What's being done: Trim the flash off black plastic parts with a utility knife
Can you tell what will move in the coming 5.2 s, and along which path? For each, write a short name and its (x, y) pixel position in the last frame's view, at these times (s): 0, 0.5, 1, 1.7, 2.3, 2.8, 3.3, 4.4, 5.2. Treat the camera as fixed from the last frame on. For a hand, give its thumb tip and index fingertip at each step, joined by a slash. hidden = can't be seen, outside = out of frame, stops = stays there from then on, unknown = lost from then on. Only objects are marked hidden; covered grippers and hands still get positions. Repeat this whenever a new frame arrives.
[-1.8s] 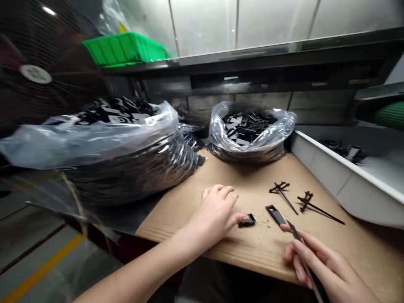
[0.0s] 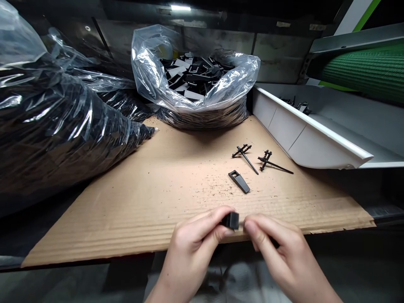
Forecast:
utility knife: (265, 235) (265, 201) (254, 222) (259, 232) (264, 227) (266, 233) (258, 244) (267, 251) (268, 226)
black plastic clip: (230, 221) (232, 221) (226, 213) (230, 222) (231, 223) (234, 228) (233, 229) (234, 227) (231, 212)
left hand: (226, 224)/(238, 210) (233, 228)/(239, 217) (231, 219)/(239, 217) (230, 224)/(244, 223) (220, 225)/(232, 211) (222, 228)/(235, 218) (228, 229)/(236, 219) (237, 238)/(238, 216) (233, 219)/(241, 205)
right hand: (245, 235)/(246, 256) (253, 200)/(247, 201) (258, 230)/(245, 221) (248, 231)/(243, 247) (254, 223)/(252, 237) (246, 228)/(261, 258) (249, 249)/(244, 260) (241, 232)/(235, 226) (266, 234)/(251, 215)

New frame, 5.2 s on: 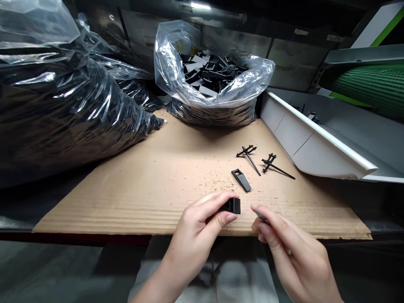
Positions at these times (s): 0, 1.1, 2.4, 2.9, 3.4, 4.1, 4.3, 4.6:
utility knife: (266, 222) (275, 232) (273, 234) hidden hidden (256, 203) (255, 216) (266, 221)
black plastic clip: (232, 205) (238, 218) (240, 212) hidden hidden hidden hidden hidden
tapered black plastic part with square hole: (241, 180) (241, 180) (241, 180) (241, 180) (241, 180) (220, 204) (221, 207) (222, 208)
left hand: (233, 212)/(242, 200) (228, 223)/(238, 204) (236, 215)/(240, 190) unknown
right hand: (263, 230)/(251, 210) (246, 217)/(239, 208) (239, 224)/(247, 225) unknown

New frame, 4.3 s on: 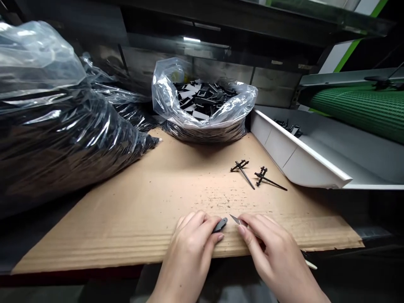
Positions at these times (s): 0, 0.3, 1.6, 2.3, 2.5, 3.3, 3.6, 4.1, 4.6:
utility knife: (252, 233) (264, 238) (258, 242) (260, 225) (253, 229) (249, 245) (245, 247) (240, 246) (244, 232)
tapered black plastic part with square hole: (219, 226) (220, 227) (219, 232) (230, 219) (231, 221) (228, 231) (225, 235) (224, 235) (224, 238)
left hand: (215, 228)/(224, 223) (217, 233)/(223, 225) (217, 238)/(215, 222) (235, 226)/(240, 219) (233, 228)/(241, 221) (225, 220)/(231, 243) (223, 222)/(228, 244) (220, 222)/(226, 240) (220, 224)/(227, 245)
right hand: (244, 229)/(235, 223) (239, 230)/(236, 240) (241, 241)/(231, 237) (250, 254)/(242, 221) (259, 237)/(248, 224) (254, 251)/(241, 250) (250, 251)/(237, 249) (246, 251)/(233, 250) (249, 243)/(239, 240)

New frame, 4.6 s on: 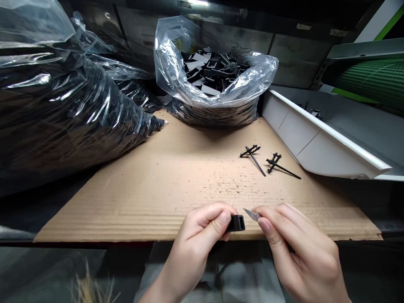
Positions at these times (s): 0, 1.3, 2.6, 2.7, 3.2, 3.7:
utility knife: (256, 218) (252, 215) (268, 227) (268, 227) (267, 216) (250, 240)
tapered black plastic part with square hole: (235, 223) (239, 229) (233, 212) (234, 214) (230, 210) (229, 205)
left hand: (231, 209)/(239, 230) (235, 215)/(242, 235) (235, 214)/(250, 208) (235, 216)/(250, 210) (234, 211)/(243, 209) (228, 205)/(238, 213)
right hand: (262, 229)/(251, 226) (258, 223)/(248, 227) (259, 225)/(256, 241) (253, 223)/(267, 256) (257, 221)/(248, 220) (253, 229)/(251, 192)

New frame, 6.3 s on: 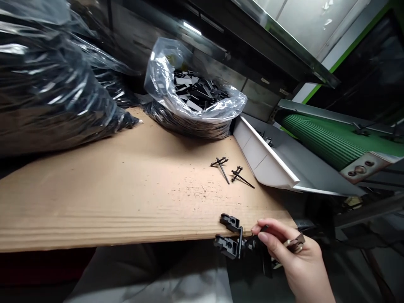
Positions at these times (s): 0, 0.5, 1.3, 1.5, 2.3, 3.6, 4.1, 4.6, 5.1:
utility knife: (292, 245) (285, 245) (230, 167) (253, 187) (234, 211) (225, 230) (228, 214) (221, 211) (226, 223)
black plastic sprue: (246, 240) (247, 235) (209, 181) (222, 183) (215, 179) stops
black plastic clip: (226, 247) (231, 234) (193, 198) (192, 198) (204, 206) (206, 209) (206, 209) (204, 208) (203, 212)
black plastic clip: (230, 222) (242, 213) (187, 182) stops
tapered black plastic part with square hole: (266, 263) (268, 259) (222, 181) (221, 184) stops
right hand: (260, 235)/(257, 226) (255, 229)/(251, 227) (214, 174)/(209, 176) (232, 171)/(233, 176) (236, 215)/(229, 200) (217, 221)/(210, 237) (224, 214)/(214, 208) (226, 221)/(216, 210) (218, 220)/(211, 233)

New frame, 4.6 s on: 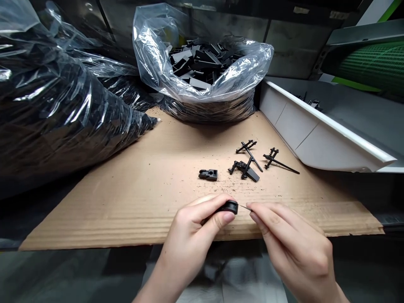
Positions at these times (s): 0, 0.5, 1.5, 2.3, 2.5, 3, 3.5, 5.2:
utility knife: (252, 210) (260, 227) (266, 225) (255, 243) (258, 231) (245, 210) (252, 208) (267, 205)
black plastic clip: (229, 207) (229, 213) (234, 218) (235, 219) (231, 208) (228, 203) (229, 204) hidden
left hand: (230, 210)/(239, 206) (230, 214)/(243, 209) (222, 218)/(240, 211) (232, 219)/(246, 215) (232, 216)/(237, 204) (232, 215)/(236, 203) (232, 213)/(238, 203) (173, 192)/(184, 184)
right hand: (260, 221)/(245, 210) (249, 222)/(242, 238) (251, 220)/(256, 246) (245, 238)/(247, 261) (247, 233)/(239, 244) (246, 218)/(237, 206) (247, 207)/(245, 226) (222, 183)/(219, 173)

